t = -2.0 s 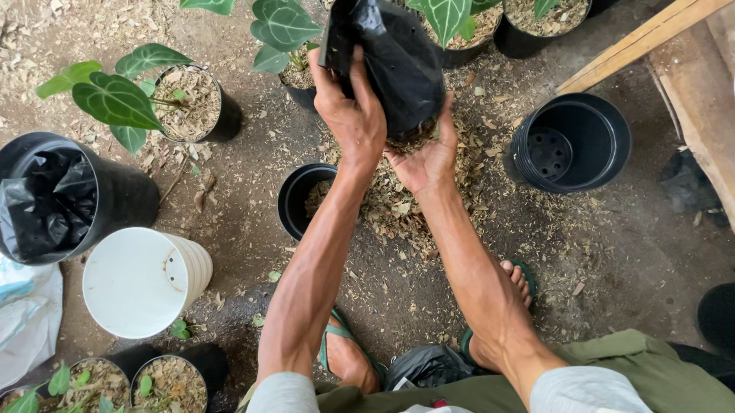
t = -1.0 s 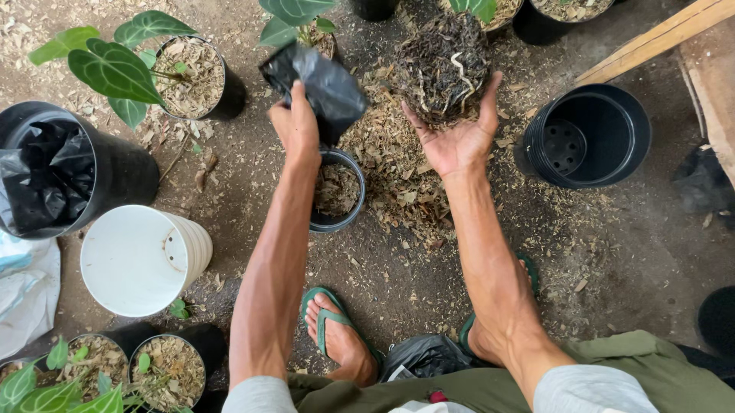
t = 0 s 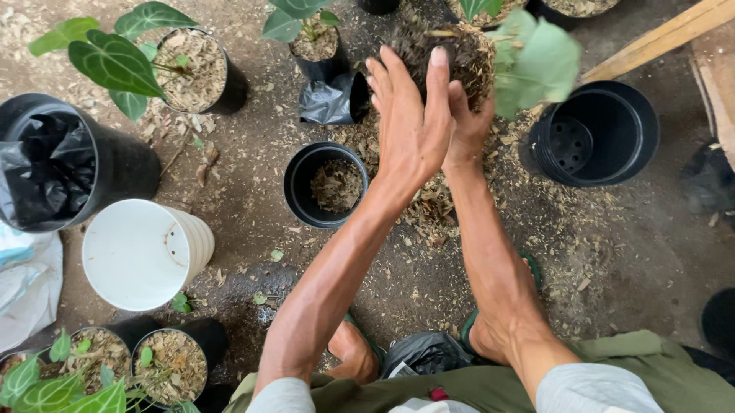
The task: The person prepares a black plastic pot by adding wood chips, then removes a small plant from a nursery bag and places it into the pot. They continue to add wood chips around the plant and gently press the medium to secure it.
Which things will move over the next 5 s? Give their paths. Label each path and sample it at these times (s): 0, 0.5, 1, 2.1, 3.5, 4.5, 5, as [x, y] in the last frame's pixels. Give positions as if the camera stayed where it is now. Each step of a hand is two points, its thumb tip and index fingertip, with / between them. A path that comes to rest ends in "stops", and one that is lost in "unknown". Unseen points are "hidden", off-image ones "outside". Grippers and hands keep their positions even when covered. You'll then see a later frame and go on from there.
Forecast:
small plant with veined heart-shaped leaves: [471, 63] [432, 63] [419, 68] [335, 104] [352, 149] [358, 143] [357, 143]
small black plastic pot: [326, 185] [326, 185] [326, 185] [341, 180] [348, 178] stops
left hand: [434, 61]/[376, 44] [376, 78]/[402, 74] [363, 84]/[396, 72] [283, 103]/[329, 100] [313, 142]/[350, 148] [307, 140]/[330, 155] [311, 152]/[343, 152]
right hand: [452, 91]/[460, 56] [396, 105]/[417, 46] [391, 108]/[390, 78] [376, 165]/[370, 156] [343, 124]/[348, 127] [352, 140]/[371, 136] [354, 148]/[363, 144]

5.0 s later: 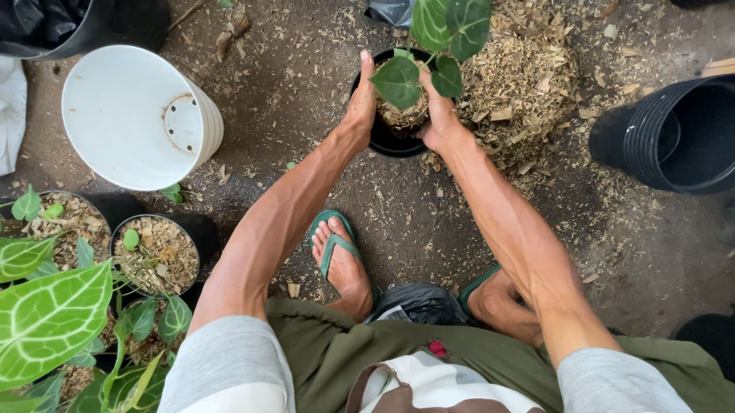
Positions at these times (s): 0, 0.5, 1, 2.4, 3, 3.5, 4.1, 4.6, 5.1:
small plant with veined heart-shaped leaves: [416, 67] [381, 63] [362, 80] [397, 58] [383, 65] [377, 65] [392, 61] [404, 55] [401, 49]
small black plastic pot: [400, 108] [400, 108] [400, 108] [409, 96] [385, 92] [389, 91] [403, 85] stops
left hand: [361, 60]/[392, 71] [375, 100]/[376, 97] [372, 101]/[373, 99] [387, 77]/[397, 82] [371, 77]/[383, 78] [367, 91]/[363, 77] [396, 104]/[386, 74] [390, 101]/[383, 71] [392, 96]/[391, 75]
right hand: [417, 73]/[418, 69] [398, 86]/[397, 81] [390, 91]/[409, 101] [446, 108]/[450, 99] [430, 76]/[438, 82] [427, 109]/[430, 98] [445, 92]/[450, 87] [434, 69]/[431, 55] [424, 91]/[409, 70]

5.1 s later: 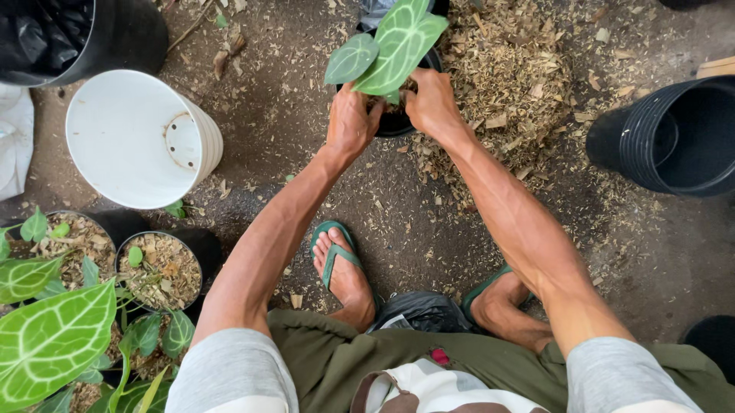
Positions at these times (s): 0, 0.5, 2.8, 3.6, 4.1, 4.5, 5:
small plant with veined heart-shaped leaves: [387, 57] [399, 62] [390, 64] [383, 61] [378, 87] [380, 60] [373, 51]
left hand: [381, 103]/[379, 83] [383, 106]/[380, 80] [361, 110]/[346, 83] [388, 104]/[382, 84] [394, 105]/[395, 79] [396, 100]/[385, 87] [385, 102]/[372, 79]

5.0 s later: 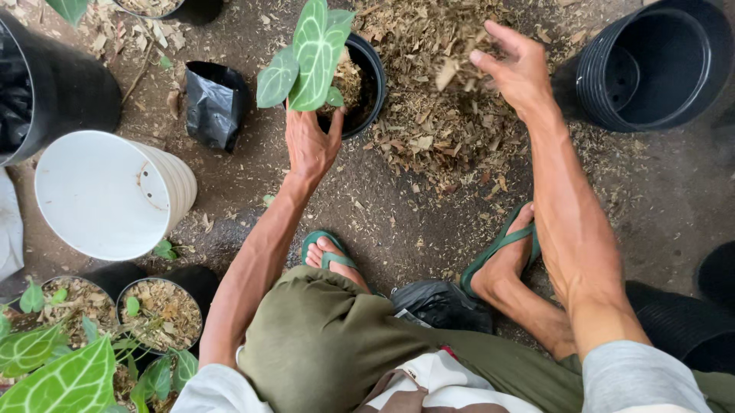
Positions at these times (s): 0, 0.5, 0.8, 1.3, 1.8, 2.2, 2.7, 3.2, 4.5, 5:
small plant with veined heart-shaped leaves: [314, 63] [326, 61] stops
right hand: [478, 60]/[487, 28] [457, 66]/[463, 56] [461, 43]/[456, 36] [399, 55]/[394, 36] [414, 88]/[414, 59] [408, 70]/[410, 28] [458, 35]/[466, 36] [439, 59]/[448, 44] [377, 128]/[388, 127] [372, 87]/[387, 90]

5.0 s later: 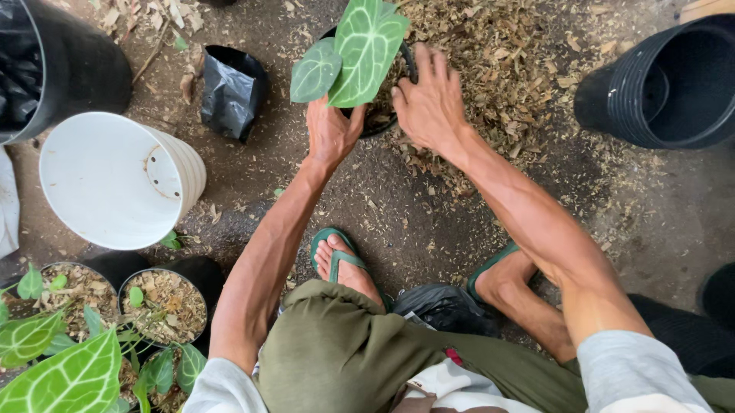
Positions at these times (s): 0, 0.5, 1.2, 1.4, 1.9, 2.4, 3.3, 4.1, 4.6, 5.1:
small plant with veined heart-shaped leaves: [356, 57] [362, 61] [358, 64] [358, 64] [358, 64] [359, 67] [338, 85] [244, 69] [328, 66] [361, 70]
small black plastic pot: [367, 84] [370, 86] [372, 89] [372, 89] [372, 89] [375, 93] [361, 101] [294, 72] [351, 82] [361, 96]
left hand: [365, 100]/[351, 81] [363, 104]/[348, 81] [370, 132]/[364, 122] [427, 96]/[440, 85] [424, 41]/[448, 42] [373, 147]/[376, 143] [310, 119]/[310, 117] [251, 124]/[260, 122] [313, 126]/[316, 125] [366, 137]/[350, 142]
right hand: [398, 87]/[413, 90] [381, 62]/[398, 54] [421, 84]/[419, 75] [508, 84]/[497, 46] [449, 88]/[449, 49] [389, 128]/[414, 110] [432, 158]/[428, 121] [367, 123]/[358, 98] [427, 62]/[434, 30] [404, 111]/[411, 93]

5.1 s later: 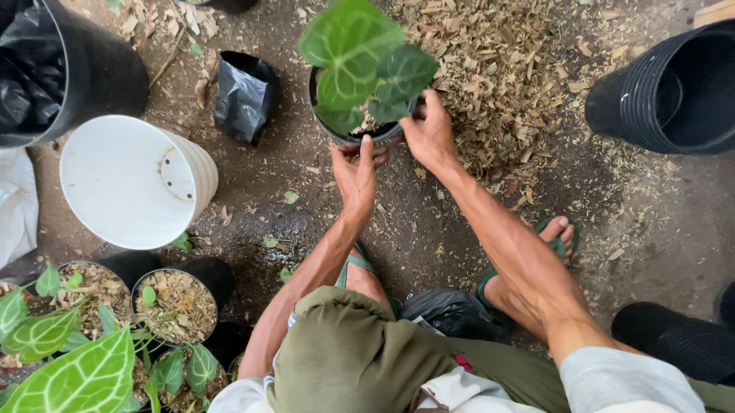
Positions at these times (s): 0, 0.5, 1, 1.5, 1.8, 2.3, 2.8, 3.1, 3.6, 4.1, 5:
small plant with veined heart-shaped leaves: [362, 69] [360, 81] [358, 84] [356, 87] [357, 65] [344, 79] [339, 79] [331, 80] [321, 78] stops
left hand: [367, 136]/[352, 141] [373, 120]/[342, 88] [367, 116]/[349, 89] [374, 114]/[349, 82] [367, 111]/[351, 82] [372, 108]/[354, 91] [363, 106]/[349, 88] [362, 105]/[349, 88] [359, 103]/[350, 93] stops
right hand: [405, 110]/[412, 93] [471, 149]/[543, 102] [501, 89]/[516, 54] [405, 121]/[407, 109] [411, 108]/[405, 94] [456, 93]/[477, 47] [449, 52]/[461, 20] [491, 31]/[491, 31] [425, 54]/[415, 51] [412, 86]/[418, 65] [457, 64]/[460, 44]

